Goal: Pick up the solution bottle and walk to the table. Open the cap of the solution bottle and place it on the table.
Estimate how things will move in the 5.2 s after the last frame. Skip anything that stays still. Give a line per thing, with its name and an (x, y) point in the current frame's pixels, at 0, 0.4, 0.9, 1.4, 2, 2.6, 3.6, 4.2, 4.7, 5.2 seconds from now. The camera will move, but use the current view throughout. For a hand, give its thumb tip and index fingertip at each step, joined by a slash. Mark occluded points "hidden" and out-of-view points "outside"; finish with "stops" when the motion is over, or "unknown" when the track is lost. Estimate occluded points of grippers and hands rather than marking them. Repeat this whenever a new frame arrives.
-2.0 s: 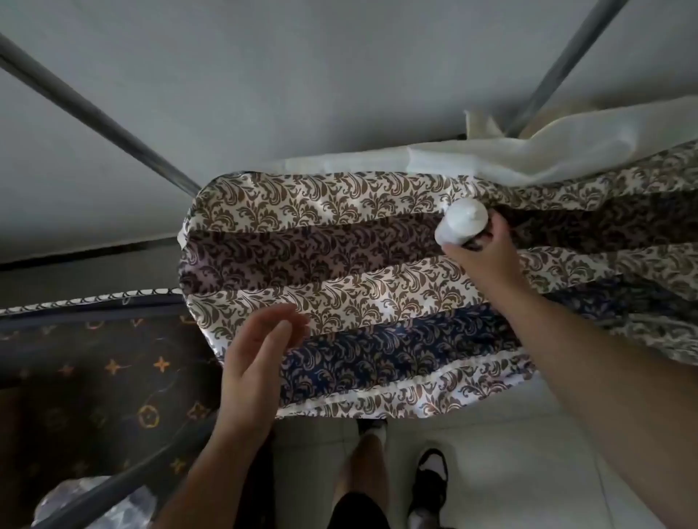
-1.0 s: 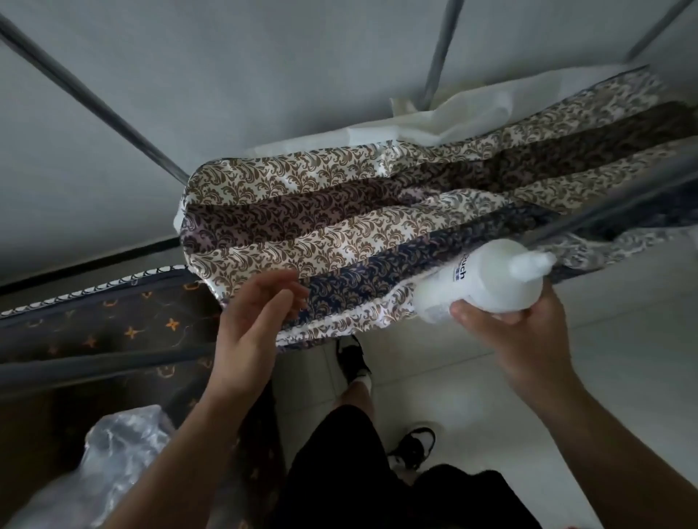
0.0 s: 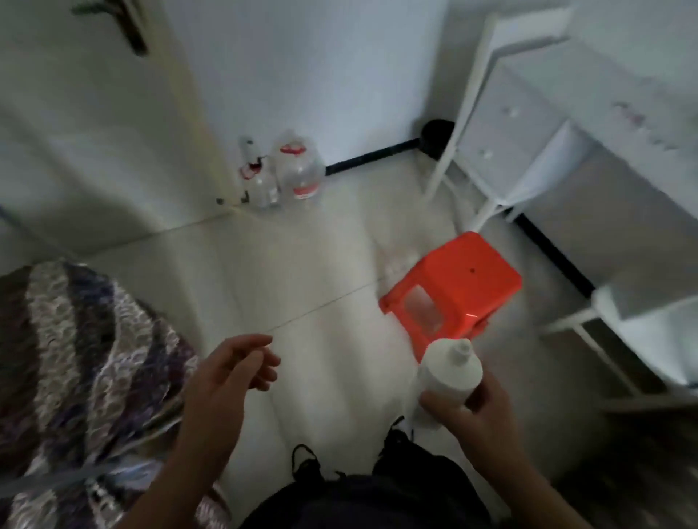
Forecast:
white solution bottle: (443, 382) (665, 445) outside outside outside outside outside outside (692, 104) (687, 108)
small white bottle cap: (464, 348) (679, 425) outside outside outside outside outside hidden hidden outside
left hand: (250, 355)/(272, 347) (477, 313)/(508, 315) (642, 273)/(662, 275) outside outside outside outside (689, 125)/outside (677, 122)/outside (671, 122)/outside
right hand: (419, 408)/(435, 359) (623, 458)/(656, 421) outside outside outside outside outside outside outside outside

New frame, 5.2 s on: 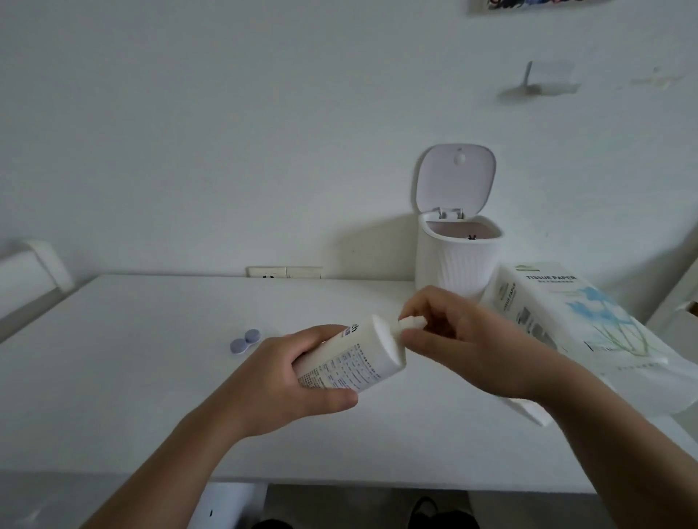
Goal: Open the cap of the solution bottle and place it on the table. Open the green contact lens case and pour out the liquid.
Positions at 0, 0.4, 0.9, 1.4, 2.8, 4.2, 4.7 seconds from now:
white solution bottle: (349, 358) (348, 342) (348, 344) (325, 305) (297, 269) stops
small white bottle cap: (414, 324) (407, 311) (412, 299) (416, 289) (391, 314) stops
left hand: (353, 398)/(357, 332) (353, 382)/(352, 320) (353, 381)/(348, 318) (335, 333)/(322, 291) (327, 308)/(315, 281) (365, 371)/(363, 361) (367, 373)/(367, 353)
right hand: (399, 336)/(406, 334) (398, 323)/(395, 308) (392, 312)/(392, 302) (409, 293)/(410, 281) (377, 349)/(377, 340) (376, 371)/(366, 359) (368, 367)/(367, 354)

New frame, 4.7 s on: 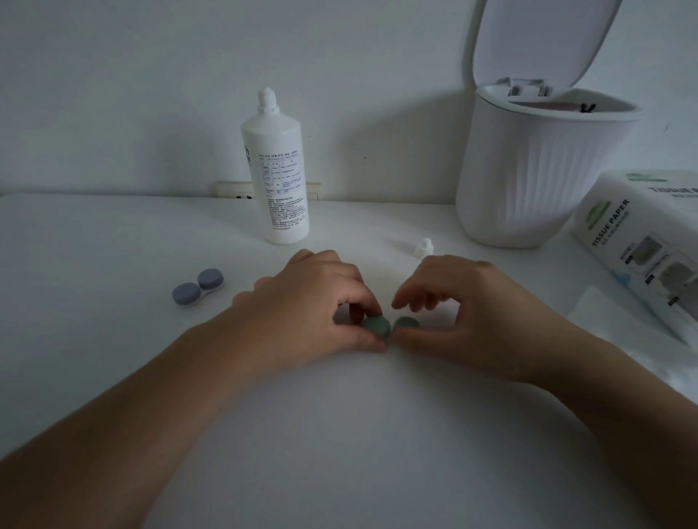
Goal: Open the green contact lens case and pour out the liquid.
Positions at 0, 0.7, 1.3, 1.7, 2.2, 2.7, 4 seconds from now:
green lens case lid: (406, 324) (410, 318) (427, 291) hidden hidden hidden hidden
left hand: (394, 342)/(389, 306) (393, 341)/(377, 321) (394, 340)/(379, 321) (399, 342)/(388, 312) (401, 339)/(390, 319) (401, 329)/(387, 318) (381, 344)/(398, 310)
right hand: (395, 333)/(391, 309) (405, 326)/(394, 314) (426, 300)/(417, 272) (407, 342)/(403, 315) (405, 337)/(408, 323) (401, 338)/(413, 327) (400, 339)/(414, 326)

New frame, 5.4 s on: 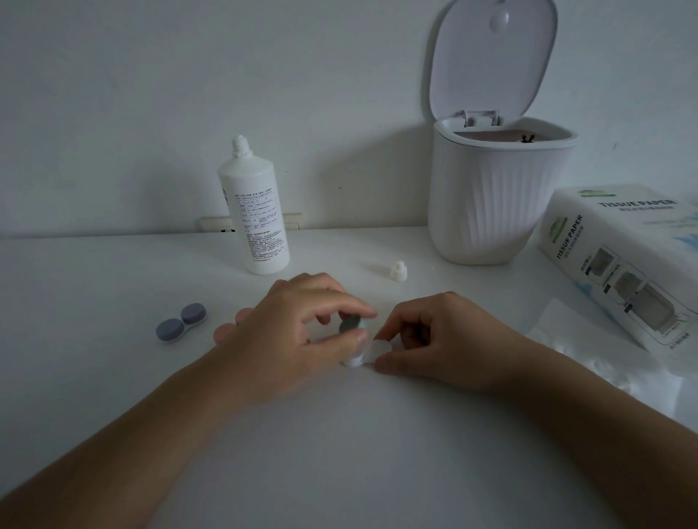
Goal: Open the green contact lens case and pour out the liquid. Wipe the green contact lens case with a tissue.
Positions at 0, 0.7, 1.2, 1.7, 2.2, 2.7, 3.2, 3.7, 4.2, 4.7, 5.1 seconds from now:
white contact lens case base: (366, 352) (366, 353) (367, 353) (369, 355) (368, 353) (369, 349) (363, 293) (402, 185) (426, 135) (474, 108) (494, 108)
green lens case lid: (351, 324) (335, 318) (341, 318) stops
folded white tissue: (600, 354) (600, 354) (600, 354) (600, 354) (589, 373) (522, 337) (522, 294) (533, 296) (530, 293) (527, 292) (533, 289)
left hand: (368, 336)/(374, 319) (340, 325)/(343, 308) (363, 365)/(354, 339) (367, 367)/(362, 349) (364, 364)/(361, 337) (365, 364)/(360, 341) (355, 301)/(356, 295) (402, 185)/(393, 179) (415, 150)/(418, 137) (465, 103)/(472, 99) (472, 86)/(471, 106)
right hand: (374, 361)/(384, 349) (377, 361)/(382, 348) (377, 360)/(379, 344) (400, 346)/(388, 312) (581, 357)/(545, 347) (508, 347)/(501, 315) (519, 274)/(507, 294) (529, 274)/(513, 286) (528, 272)/(508, 280) (526, 275)/(510, 293) (541, 272)/(508, 287)

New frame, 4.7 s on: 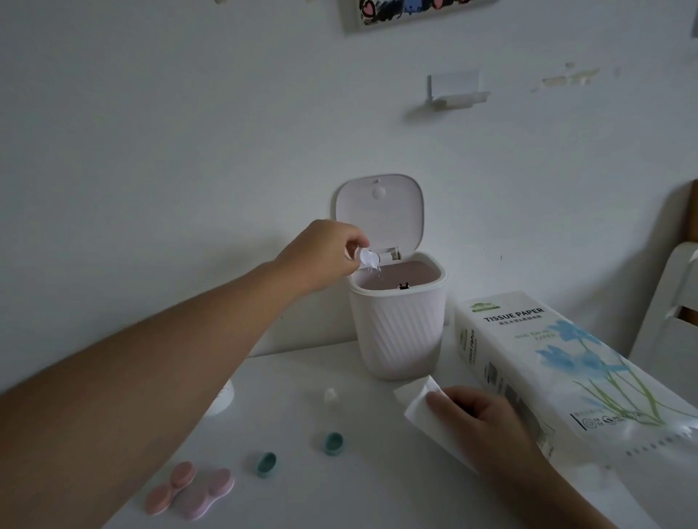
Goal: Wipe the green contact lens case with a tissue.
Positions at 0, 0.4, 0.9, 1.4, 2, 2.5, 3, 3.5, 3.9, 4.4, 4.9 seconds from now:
white contact lens case base: (368, 259) (380, 259) (378, 258) (351, 246) (296, 382) (292, 401) (298, 420) (291, 422) (294, 412) (289, 428) (283, 432)
folded white tissue: (430, 414) (431, 414) (432, 415) (432, 415) (329, 368) (300, 433) (311, 436) (305, 444) (322, 393) (299, 420) (307, 444)
left hand: (359, 256)/(366, 251) (360, 246)/(363, 259) (352, 239)/(368, 253) (346, 255)/(346, 245) (290, 397)/(287, 371) (295, 414)/(295, 385) (319, 438)/(295, 414) (296, 433)/(292, 408) (289, 423)/(291, 391) (290, 428)/(311, 385) (294, 441)/(303, 404)
right hand: (428, 396)/(422, 413) (433, 398)/(419, 408) (434, 396)/(423, 409) (433, 391)/(435, 420) (347, 334)/(335, 352) (309, 396)/(307, 419) (320, 400)/(312, 418) (310, 411)/(310, 424) (344, 360)/(332, 371) (319, 382)/(298, 395) (306, 409)/(306, 428)

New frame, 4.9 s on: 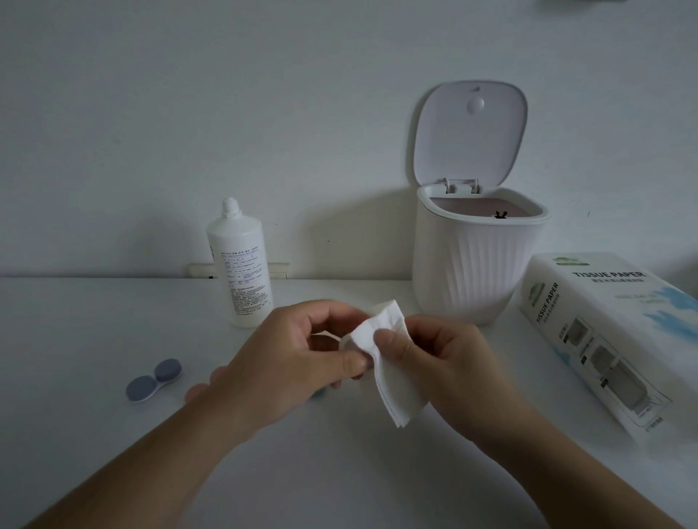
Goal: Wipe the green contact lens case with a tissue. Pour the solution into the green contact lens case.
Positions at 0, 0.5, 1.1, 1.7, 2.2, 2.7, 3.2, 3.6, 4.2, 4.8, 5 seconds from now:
white solution bottle: (241, 268) (241, 268) (241, 268) (241, 268) (241, 268) (241, 268) (241, 268) (241, 268) (250, 274) (293, 289) (293, 295)
white contact lens case base: (353, 349) (359, 337) (363, 346) (371, 331) (367, 340) (373, 343) (392, 339) (396, 339) (394, 340) (389, 334) (387, 336)
folded white tissue: (390, 363) (398, 370) (406, 367) (445, 315) (506, 380) (573, 403) stops
left hand: (369, 359)/(376, 323) (375, 353)/(373, 326) (386, 362)/(372, 338) (367, 347)/(363, 331) (363, 350)/(355, 338) (369, 351)/(360, 338) (335, 308)/(329, 290) (242, 245)/(193, 215) (274, 287)/(244, 255) (306, 331)/(294, 265) (306, 336)/(291, 267)
right hand: (379, 330)/(373, 351) (388, 336)/(386, 364) (394, 336)/(395, 365) (454, 307)/(447, 301) (481, 383)/(485, 348) (386, 353)/(377, 330) (402, 358)/(398, 339) (400, 356)/(397, 335) (397, 358)/(393, 335) (403, 357)/(388, 324) (402, 358)/(390, 332)

